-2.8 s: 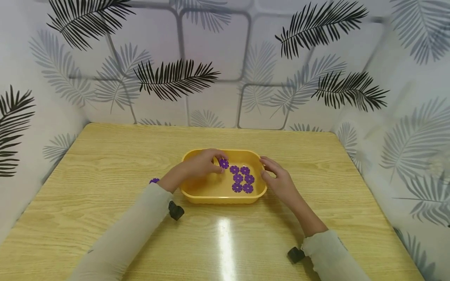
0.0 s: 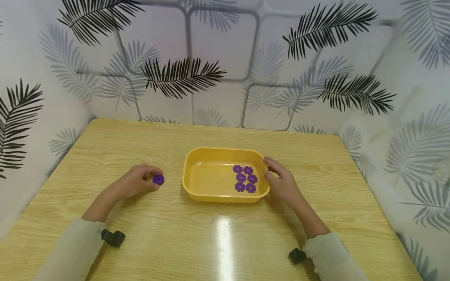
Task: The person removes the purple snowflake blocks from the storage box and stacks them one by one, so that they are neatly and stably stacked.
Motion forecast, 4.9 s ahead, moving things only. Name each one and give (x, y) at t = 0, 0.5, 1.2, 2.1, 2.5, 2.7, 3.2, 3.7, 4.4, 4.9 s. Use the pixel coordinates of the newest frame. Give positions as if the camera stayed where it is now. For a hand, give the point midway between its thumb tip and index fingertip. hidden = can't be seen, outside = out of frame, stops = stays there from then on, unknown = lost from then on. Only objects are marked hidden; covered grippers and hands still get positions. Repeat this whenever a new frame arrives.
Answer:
left hand: (168, 177) (168, 177) (167, 177) (202, 159) (227, 166) (235, 172) (243, 182) stops

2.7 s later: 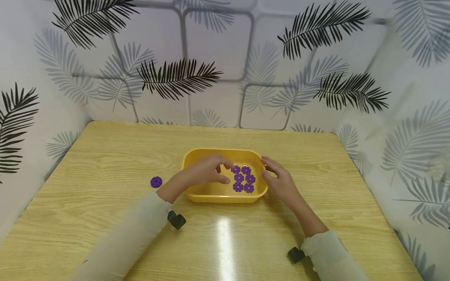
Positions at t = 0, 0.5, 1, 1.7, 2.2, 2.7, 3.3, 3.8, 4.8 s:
purple snowflake block: (238, 187) (238, 187) (239, 186) (238, 187) (237, 186) (236, 184) (237, 181) (232, 167) (184, 160)
left hand: (233, 172) (241, 182) (241, 184) (241, 185) (240, 184) (240, 182) (240, 182) (234, 168) (191, 162)

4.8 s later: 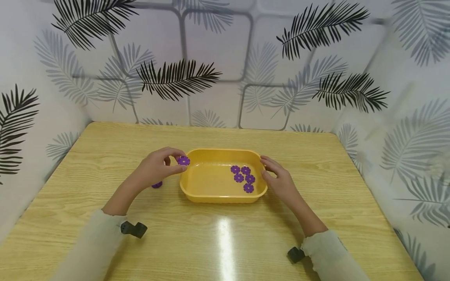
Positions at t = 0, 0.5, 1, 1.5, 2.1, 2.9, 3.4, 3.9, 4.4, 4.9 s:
purple snowflake block: (184, 161) (162, 168) (156, 177) (155, 180) stops
left hand: (191, 162) (172, 168) (166, 175) (165, 178) (164, 179) (165, 172) (192, 158) (228, 164) (240, 173) (241, 175)

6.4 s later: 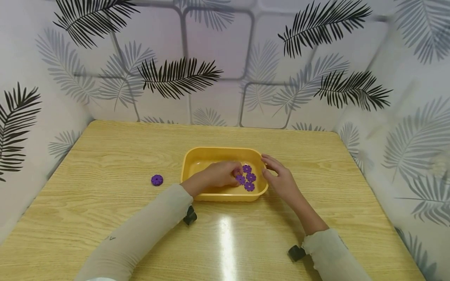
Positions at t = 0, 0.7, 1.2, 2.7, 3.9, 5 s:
purple snowflake block: (240, 180) (240, 179) (239, 175) (176, 159) (156, 177) (157, 178)
left hand: (241, 177) (242, 177) (242, 174) (183, 160) (164, 175) (164, 176)

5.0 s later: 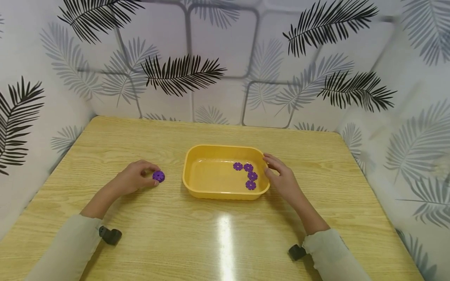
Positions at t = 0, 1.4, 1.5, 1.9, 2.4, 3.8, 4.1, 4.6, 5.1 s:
left hand: (166, 174) (207, 152) (213, 152) (228, 153) (236, 161) (240, 171) stops

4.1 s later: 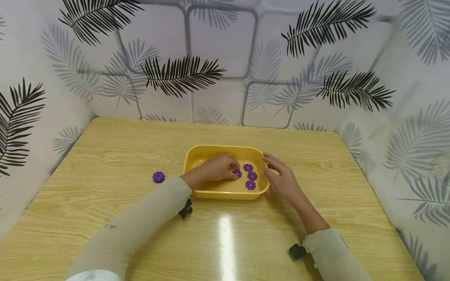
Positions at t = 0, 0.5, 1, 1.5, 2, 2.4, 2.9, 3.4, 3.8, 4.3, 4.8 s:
purple snowflake block: (237, 173) (238, 174) (238, 174) (237, 174) (237, 170) (235, 162) (221, 156) (196, 157) (173, 161) (158, 173) (158, 174)
left hand: (239, 172) (240, 172) (240, 171) (239, 172) (240, 169) (237, 162) (224, 157) (201, 157) (181, 161) (167, 171) (166, 172)

